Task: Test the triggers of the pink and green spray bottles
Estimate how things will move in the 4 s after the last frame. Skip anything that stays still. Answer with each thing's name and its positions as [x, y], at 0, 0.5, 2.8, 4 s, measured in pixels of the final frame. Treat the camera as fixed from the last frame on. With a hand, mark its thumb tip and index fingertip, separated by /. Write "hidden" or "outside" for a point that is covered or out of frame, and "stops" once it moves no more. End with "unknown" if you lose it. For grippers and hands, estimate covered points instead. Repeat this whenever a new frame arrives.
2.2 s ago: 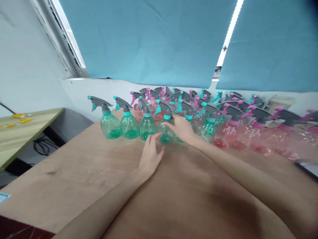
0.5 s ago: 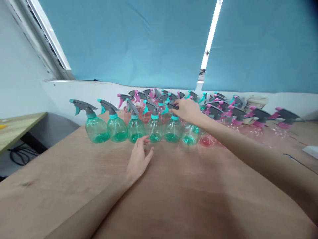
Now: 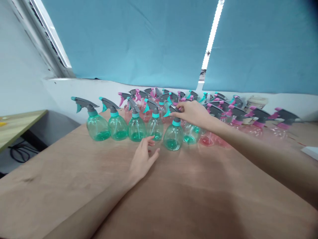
green spray bottle: [173, 133] [185, 157] [250, 155] [247, 157]
left hand: [158, 149]/[155, 138] [186, 175]/[177, 146] [215, 172]/[216, 155] [215, 172]/[216, 156]
right hand: [171, 114]/[179, 116] [186, 136]/[199, 141] [246, 143]/[244, 143] [241, 146]/[240, 148]

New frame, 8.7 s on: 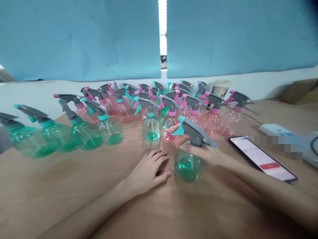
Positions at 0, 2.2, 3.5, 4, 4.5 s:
right hand: [182, 146]/[179, 148] [185, 146]/[172, 135] [184, 145]/[176, 144] [183, 146]/[178, 147] [185, 147]/[179, 146]

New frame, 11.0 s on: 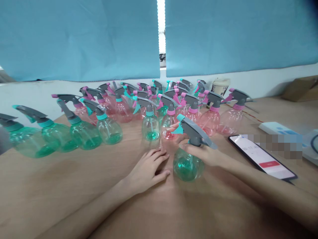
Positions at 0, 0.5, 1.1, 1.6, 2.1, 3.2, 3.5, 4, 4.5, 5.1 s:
green spray bottle: [189, 158] [191, 160] [189, 158] [189, 158] [170, 163] [130, 134] [131, 131] [129, 129] [129, 126] [129, 126]
left hand: [170, 173]/[172, 156] [169, 172]/[171, 156] [169, 173]/[172, 156] [170, 172]/[172, 155] [174, 183]/[165, 151] [112, 165]/[112, 155] [111, 166]/[112, 157] stops
right hand: [183, 145]/[186, 151] [186, 146]/[181, 144] [184, 145]/[172, 131] [181, 147]/[170, 127] [159, 151]/[157, 128] [121, 131]/[130, 123] [123, 127]/[133, 119] [122, 125]/[133, 116] [133, 124]/[135, 117] [135, 102]/[147, 97]

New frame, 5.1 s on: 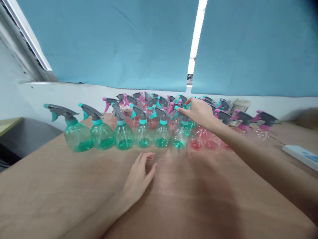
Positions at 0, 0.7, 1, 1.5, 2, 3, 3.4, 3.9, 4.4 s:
green spray bottle: [181, 133] [183, 144] [190, 161] [212, 176] [241, 183] [236, 169] [234, 165] [230, 164] [230, 164]
left hand: [153, 165]/[155, 157] [158, 167]/[160, 160] [186, 185]/[175, 156] [231, 208]/[219, 164] [262, 217]/[246, 167] [205, 175]/[206, 161] [205, 175]/[206, 162] [206, 174]/[207, 162] [206, 175]/[205, 164]
right hand: [178, 110]/[185, 106] [177, 118]/[192, 125] [186, 134]/[207, 141] [273, 192]/[238, 150] [260, 169]/[253, 147] unknown

